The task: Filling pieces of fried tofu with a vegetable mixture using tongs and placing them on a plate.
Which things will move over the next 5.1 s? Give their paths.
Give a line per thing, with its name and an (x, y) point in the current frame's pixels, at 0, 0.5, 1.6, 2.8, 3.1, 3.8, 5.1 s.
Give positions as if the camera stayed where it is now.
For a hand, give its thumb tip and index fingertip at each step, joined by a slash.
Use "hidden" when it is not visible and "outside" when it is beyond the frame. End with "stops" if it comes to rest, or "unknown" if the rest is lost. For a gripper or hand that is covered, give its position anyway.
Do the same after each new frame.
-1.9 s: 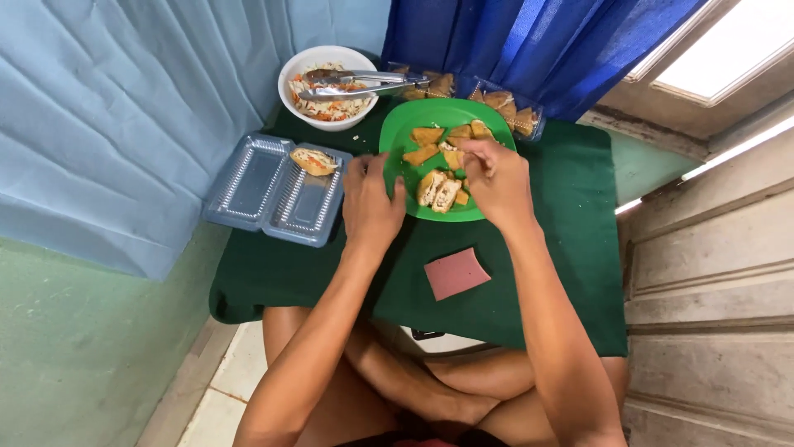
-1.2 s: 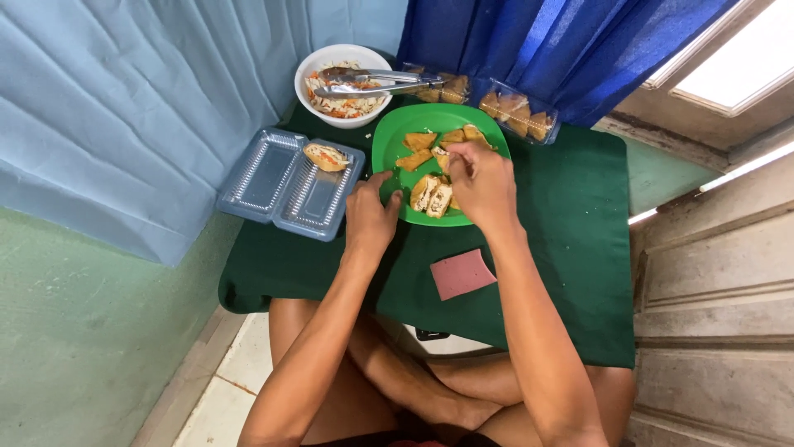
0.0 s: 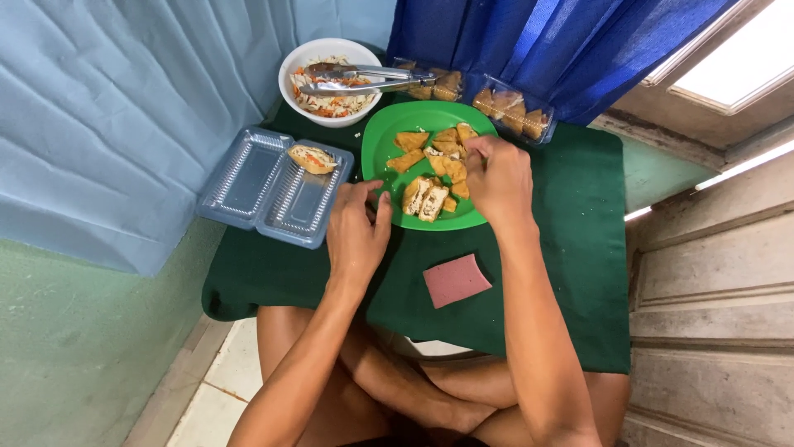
split fried tofu piece: (416, 195) (418, 189) (388, 163) (332, 154) (303, 146) (353, 157) (384, 146)
fried tofu piece: (433, 202) (433, 202) (416, 185) (401, 189) stops
left hand: (382, 195)/(379, 187) (416, 183)/(405, 170) (384, 166)/(379, 169) (333, 154)/(332, 158) (306, 143)/(303, 146) (357, 160)/(348, 132) (379, 139)/(378, 124)
right hand: (474, 157)/(464, 153) (446, 172)/(449, 173) (445, 185)/(429, 181) (395, 160)/(391, 155) (342, 115)/(326, 102) (370, 156)/(366, 144) (396, 160)/(399, 140)

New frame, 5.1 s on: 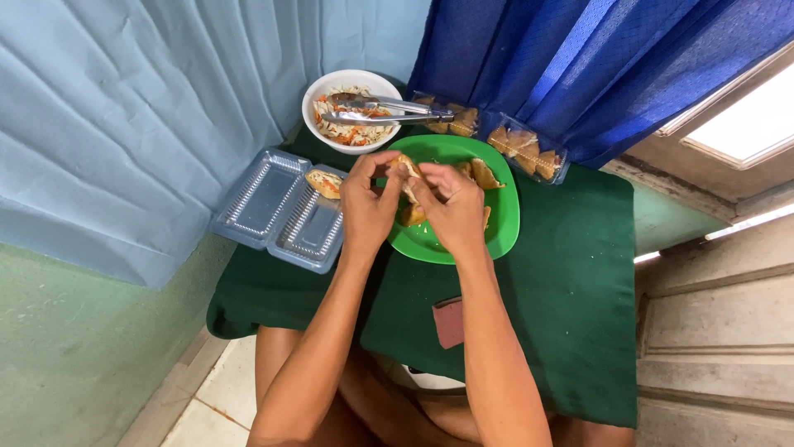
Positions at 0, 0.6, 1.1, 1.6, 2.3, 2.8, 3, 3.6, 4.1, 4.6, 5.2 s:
split fried tofu piece: (407, 176) (422, 166) (421, 173) (419, 172) (419, 175) stops
left hand: (400, 167)/(400, 153) (417, 170)/(415, 164) (414, 180)/(418, 164) (411, 177)/(415, 168) (419, 174)/(417, 153) (410, 172)/(414, 163) (413, 174)/(418, 163) (417, 184)/(420, 162) (417, 183)/(421, 165) (412, 182)/(413, 164) (411, 173)/(412, 162)
right hand: (414, 188)/(418, 169) (418, 171)/(433, 162) (428, 177)/(434, 164) (426, 176)/(431, 163) (428, 177)/(426, 166) (418, 178)/(419, 159) (426, 172)/(419, 162) (432, 181)/(436, 156) (430, 186)/(424, 169) (424, 183)/(432, 159) (425, 180)/(424, 173)

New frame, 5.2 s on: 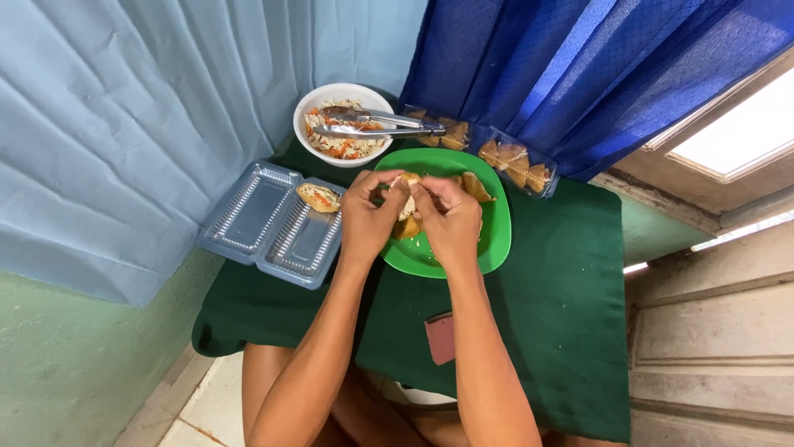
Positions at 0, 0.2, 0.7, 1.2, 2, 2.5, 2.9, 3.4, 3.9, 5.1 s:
split fried tofu piece: (408, 192) (409, 194) (407, 193) (408, 193) (400, 196) (397, 205) (394, 194) (408, 192) (406, 183) (399, 194)
left hand: (403, 186)/(404, 175) (404, 187)/(405, 175) (393, 193)/(400, 171) (403, 199)/(400, 175) (390, 212)/(386, 189) (390, 216)/(385, 199) (393, 217)/(384, 182) (404, 200)/(394, 170) (395, 196)/(403, 188) (384, 198)/(394, 182)
right hand: (418, 192)/(417, 185) (418, 192)/(419, 183) (419, 196)/(416, 175) (418, 195)/(416, 177) (408, 193)/(407, 185) (407, 196)/(406, 198) (404, 193)/(403, 180) (407, 191)/(405, 166) (406, 193)/(424, 159) (402, 192)/(407, 173)

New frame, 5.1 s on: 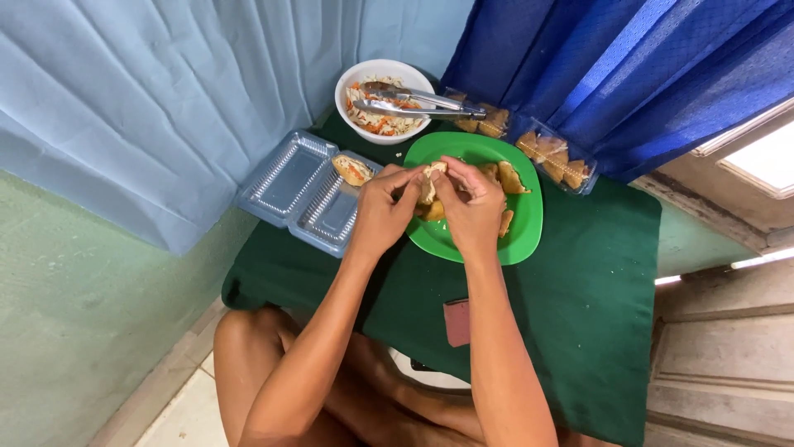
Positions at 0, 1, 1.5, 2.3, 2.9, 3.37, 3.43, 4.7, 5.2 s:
split fried tofu piece: (432, 179) (434, 183) (427, 182) (442, 172) (419, 166) (352, 89) (340, 84) (331, 77) (334, 77)
metal tongs: (414, 102) (414, 102) (414, 102) (414, 102) (414, 102) (414, 102) (414, 102) (396, 112) (394, 70)
left hand: (416, 181)/(427, 166) (420, 188)/(426, 174) (413, 193)/(419, 179) (435, 197)/(410, 146) (412, 184)/(408, 150) (343, 84)/(355, 83) (331, 75)/(346, 74) (330, 72)/(326, 65) (324, 71)/(324, 67)
right hand: (434, 177)/(441, 158) (442, 177)/(447, 163) (440, 180)/(442, 157) (451, 171)/(454, 157) (456, 163)/(454, 157) (467, 55)/(461, 63) (471, 27)/(464, 37) (418, 119)/(416, 90) (441, 11)/(428, 31)

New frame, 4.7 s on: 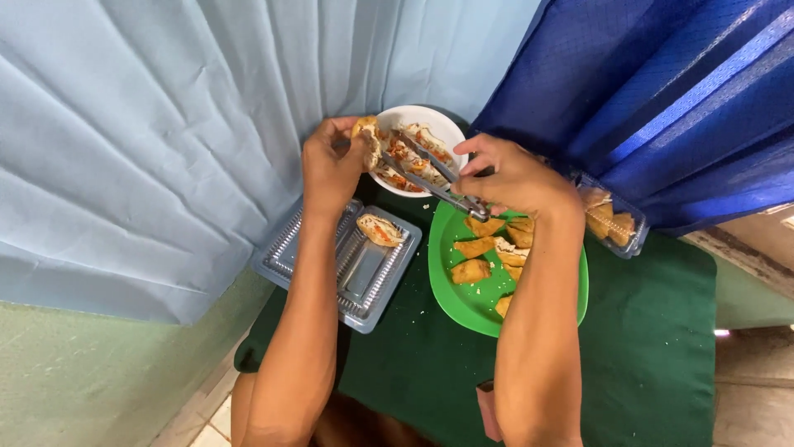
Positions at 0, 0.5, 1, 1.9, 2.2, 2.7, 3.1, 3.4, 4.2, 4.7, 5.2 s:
metal tongs: (434, 176) (437, 138) (436, 121) (453, 122) (434, 130) (487, 116) (494, 111) (499, 110) (489, 114) (497, 100) (473, 112)
left hand: (366, 137)/(363, 127) (360, 135)/(359, 128) (362, 137)/(363, 129) (361, 132)/(356, 121) (360, 132)/(352, 116) (366, 142)/(365, 123) (357, 141)/(354, 113) (362, 139)/(368, 123) (365, 137)/(364, 124) (366, 146)/(365, 117) (367, 146)/(369, 118)
right hand: (461, 190)/(457, 155) (496, 87)/(476, 100) (447, 130)/(476, 56) (445, 107)/(466, 108) (420, 128)/(438, 113) (482, 104)/(500, 98) (493, 98)/(509, 94) (498, 95)/(515, 95) (486, 101)/(500, 97) (512, 81)/(519, 79) (474, 98)/(487, 89)

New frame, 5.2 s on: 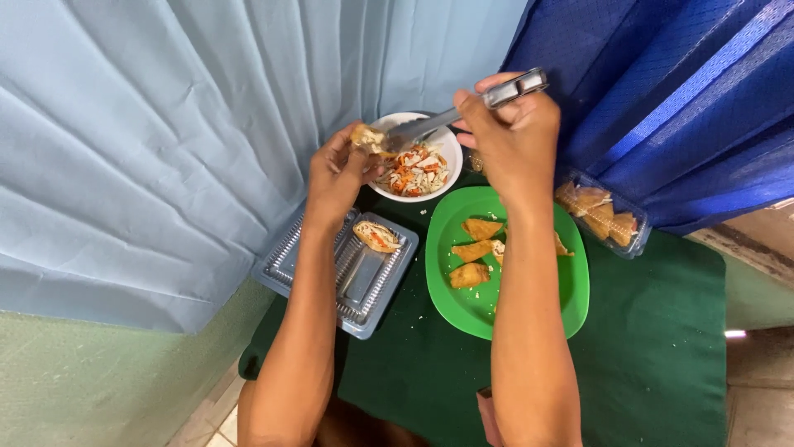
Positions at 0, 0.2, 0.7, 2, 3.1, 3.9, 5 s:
split fried tofu piece: (372, 140) (375, 141) (374, 140) (367, 136) (380, 151) (388, 152) (374, 136)
metal tongs: (463, 113) (455, 108) (454, 110) (496, 111) (465, 113) (461, 114) (496, 111)
left hand: (362, 152)/(364, 124) (364, 150)/(367, 125) (365, 149)/(367, 126) (357, 144)/(350, 120) (380, 167)/(374, 130) (383, 167)/(380, 129) (368, 154)/(362, 123)
right hand: (462, 99)/(476, 90) (458, 97)/(474, 86) (450, 102)/(468, 87) (499, 94)/(513, 92) (468, 96)/(484, 91) (465, 94)/(481, 92) (501, 95)/(513, 97)

